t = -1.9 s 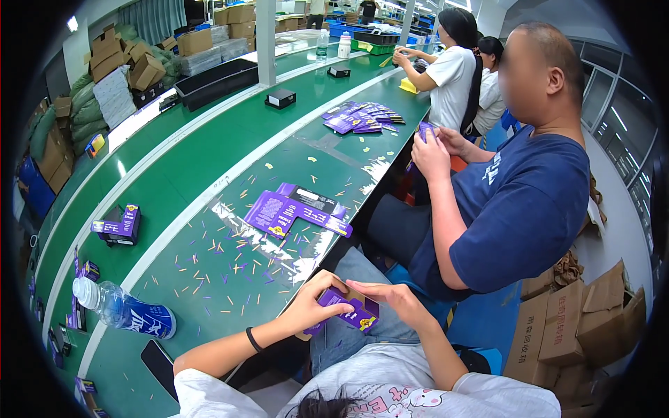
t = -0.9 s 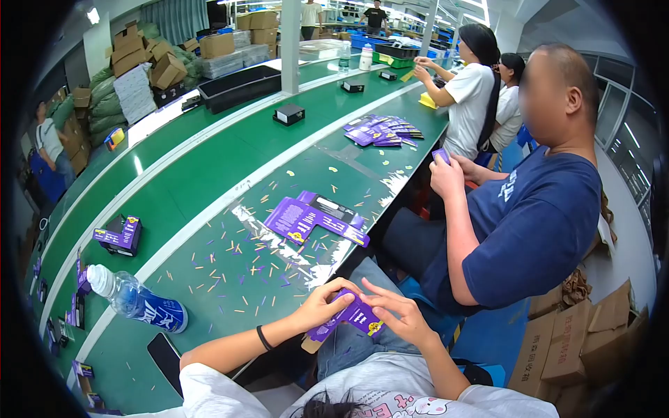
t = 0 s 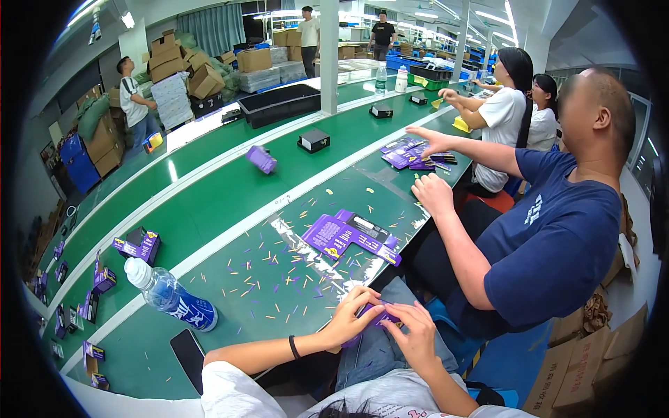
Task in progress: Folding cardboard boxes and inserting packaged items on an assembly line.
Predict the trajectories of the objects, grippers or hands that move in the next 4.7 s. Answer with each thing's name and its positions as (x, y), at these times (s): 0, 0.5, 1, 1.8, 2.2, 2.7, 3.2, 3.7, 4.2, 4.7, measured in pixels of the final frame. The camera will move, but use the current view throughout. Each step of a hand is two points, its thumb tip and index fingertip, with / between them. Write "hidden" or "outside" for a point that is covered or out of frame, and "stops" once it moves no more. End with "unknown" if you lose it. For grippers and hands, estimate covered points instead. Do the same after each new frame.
purple cardboard box: (374, 317) (376, 316) (371, 317) (373, 321) (379, 179) (287, 167) stops
purple cardboard box: (347, 236) (347, 236) (347, 236) (347, 236) (347, 236) (347, 236) (316, 233) (346, 260) (388, 282) (403, 278)
left hand: (381, 307)/(381, 304) (381, 306)/(381, 302) (379, 305)/(379, 301) (378, 300)/(381, 286) (360, 279)/(375, 270) (372, 298)/(377, 275) (372, 298)/(378, 274) (345, 270)/(351, 245) (353, 293)/(358, 272) (357, 301)/(348, 270)
right hand: (387, 322)/(388, 311) (389, 319)/(391, 312) (388, 320)/(389, 314) (405, 299)/(403, 290) (422, 182)/(413, 179) (329, 246)/(335, 206) (330, 245)/(338, 226) (402, 245)/(402, 223) (376, 291)/(394, 265) (390, 306)/(398, 274)

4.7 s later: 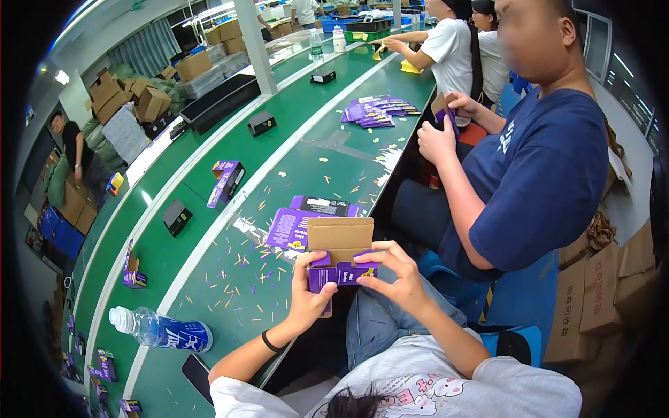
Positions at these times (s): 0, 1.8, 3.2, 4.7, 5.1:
purple cardboard box: (340, 261) (380, 243) (370, 228) (376, 213) (283, 104)
left hand: (335, 284)/(318, 255) (366, 257)/(368, 247) (367, 246)/(366, 235) (359, 219)/(364, 208) (348, 210)/(358, 203)
right hand: (369, 280)/(368, 247) (391, 268)/(390, 251) (385, 249)/(383, 239) (407, 212)/(401, 203) (332, 134)/(338, 114)

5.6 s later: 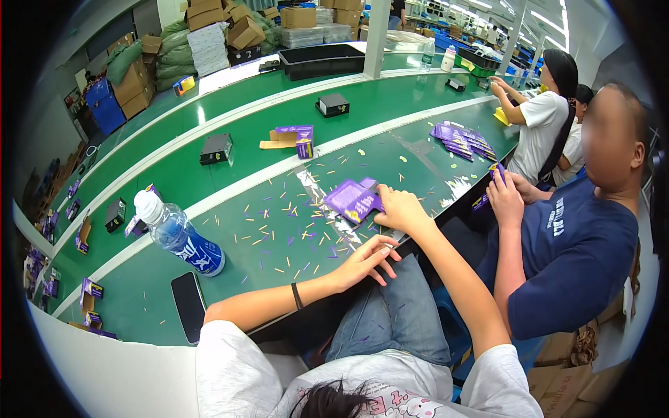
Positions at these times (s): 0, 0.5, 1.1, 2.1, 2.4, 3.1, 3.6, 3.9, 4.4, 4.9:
purple cardboard box: (355, 200) (443, 155) (346, 188) (372, 148) (390, 139) (333, 131) (323, 138) (313, 180) (239, 188) (256, 180)
left hand: (390, 251)/(398, 243) (395, 262)/(402, 259) unknown
right hand: (386, 209)/(388, 190) (453, 176)/(453, 173) (383, 199)/(378, 186) (401, 164)/(395, 155) (409, 147)/(402, 142) (355, 141)/(344, 136) (343, 153)/(330, 150) (338, 171)/(325, 169) (268, 173)/(253, 175) (278, 175)/(260, 177)

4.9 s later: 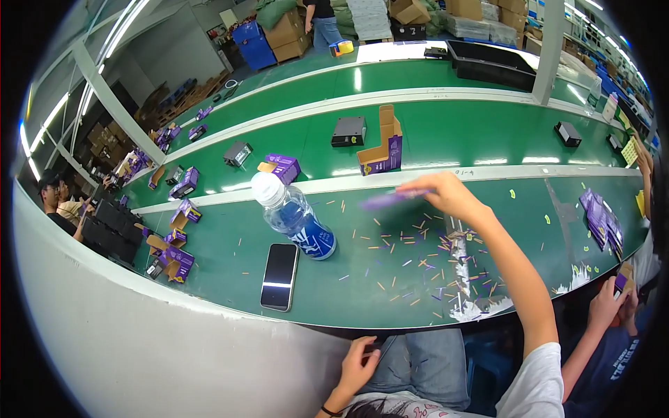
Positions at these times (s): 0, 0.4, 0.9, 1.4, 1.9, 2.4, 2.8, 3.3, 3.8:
purple cardboard box: (395, 198) (376, 228) (487, 247) (527, 313) (540, 337) (538, 349) (537, 334) (546, 340) (541, 344)
left hand: (380, 355)/(376, 341) (407, 384)/(400, 360) (408, 375)/(407, 371) (415, 365)/(417, 349) (434, 369)/(436, 362) (417, 338)/(418, 329) (386, 336)/(386, 325) (393, 327)/(394, 316) (446, 352)/(450, 344)
right hand: (420, 196)/(400, 191) (394, 209)/(375, 208) (487, 256)/(477, 234) (512, 314)/(517, 297) (521, 340)/(533, 326) (522, 348)/(532, 333) (525, 338)/(532, 323) (527, 342)/(535, 326) (526, 346)/(534, 330)

